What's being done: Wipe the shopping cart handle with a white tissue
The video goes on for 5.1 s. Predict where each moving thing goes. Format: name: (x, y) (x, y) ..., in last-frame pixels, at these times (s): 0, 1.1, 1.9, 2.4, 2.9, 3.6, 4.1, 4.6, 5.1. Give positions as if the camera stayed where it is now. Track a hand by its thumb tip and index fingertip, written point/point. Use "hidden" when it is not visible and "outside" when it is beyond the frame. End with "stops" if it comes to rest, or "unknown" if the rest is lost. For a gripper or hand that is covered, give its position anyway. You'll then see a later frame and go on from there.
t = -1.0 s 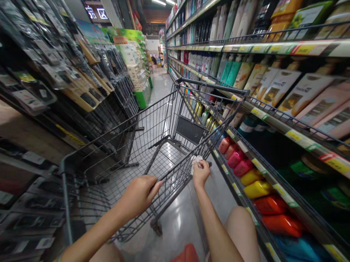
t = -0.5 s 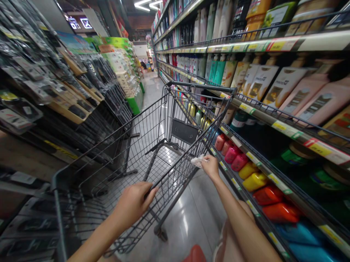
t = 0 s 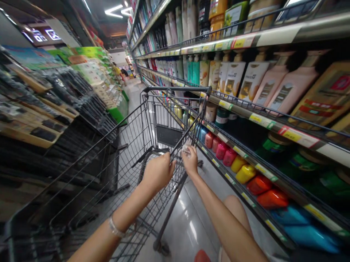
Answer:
white tissue: (186, 150) (187, 172) (188, 154) (197, 141) (193, 136) (205, 134) (195, 138) (183, 163) (173, 165)
dark wire shopping cart: (139, 171) (150, 162) (151, 159) (149, 160) (150, 160) (151, 160) (151, 159) (150, 158) (141, 159)
left hand: (173, 161)/(169, 161) (168, 159)/(168, 156) (167, 159)/(168, 155) (168, 159)/(168, 155) (167, 158)/(169, 155) (167, 159)/(168, 155) (166, 159)/(167, 154) (167, 155)/(168, 152) (163, 151)/(165, 148)
right hand: (184, 152)/(184, 147) (191, 170)/(189, 172) (189, 157)/(185, 153) (200, 145)/(198, 137) (190, 140)/(189, 135) (204, 138)/(201, 135) (195, 141)/(192, 136) (183, 168)/(180, 162) (168, 171)/(169, 167)

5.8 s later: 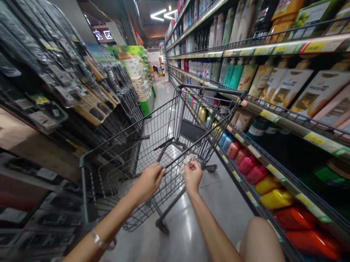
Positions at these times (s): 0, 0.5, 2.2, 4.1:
white tissue: (188, 162) (183, 176) (183, 179) (177, 193)
left hand: (166, 169)/(161, 179) (166, 170)/(164, 179) (169, 171)/(169, 178) (173, 173)/(172, 181)
right hand: (186, 165)/(186, 164) (183, 181)/(181, 182) (182, 174)/(186, 177) (177, 187)/(182, 188)

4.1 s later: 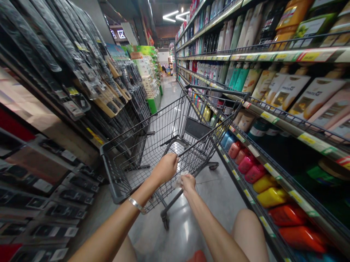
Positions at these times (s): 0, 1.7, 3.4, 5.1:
white tissue: (179, 180) (177, 198) hidden (152, 200)
left hand: (178, 159)/(177, 165) (183, 160)/(176, 169) (180, 161)/(173, 169) (167, 171)/(166, 178)
right hand: (180, 174)/(184, 176) (175, 191)/(178, 192) unknown

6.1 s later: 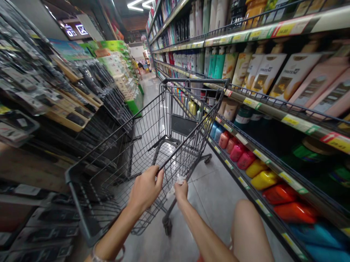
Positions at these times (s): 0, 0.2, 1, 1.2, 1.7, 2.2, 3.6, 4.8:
white tissue: (180, 180) (182, 183) (185, 163) (186, 165) (186, 154) (173, 174) (189, 180) (195, 181)
dark wire shopping cart: (153, 151) (154, 152) (155, 149) (156, 150) (156, 152) (155, 155) (167, 151) (170, 151)
left hand: (163, 171)/(159, 179) (163, 174)/(159, 180) (164, 176)/(160, 181) (163, 176)/(160, 181) (159, 178)/(158, 181) (141, 190)/(140, 190) (172, 159)/(168, 157) (173, 164)/(169, 162)
right hand: (175, 183)/(177, 182) (181, 182)/(182, 179) (183, 168)/(179, 166) (185, 171)/(180, 168) (188, 163)/(188, 154) (177, 180)/(169, 178) (190, 183)/(187, 183) (194, 183)/(194, 181)

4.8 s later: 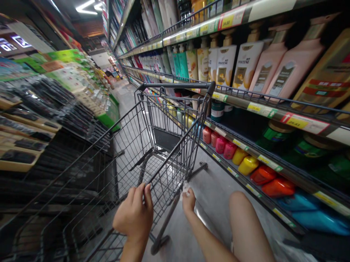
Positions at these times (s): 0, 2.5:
dark wire shopping cart: (141, 171) (112, 171)
left hand: (147, 186)/(143, 184) (91, 212)/(94, 218)

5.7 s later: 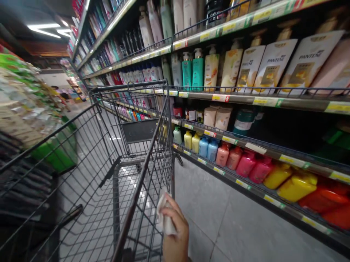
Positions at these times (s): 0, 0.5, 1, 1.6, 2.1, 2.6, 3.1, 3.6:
white tissue: (165, 211) (149, 251) outside outside outside outside hidden outside
right hand: (162, 221)/(158, 218) (155, 259)/outside outside outside unknown

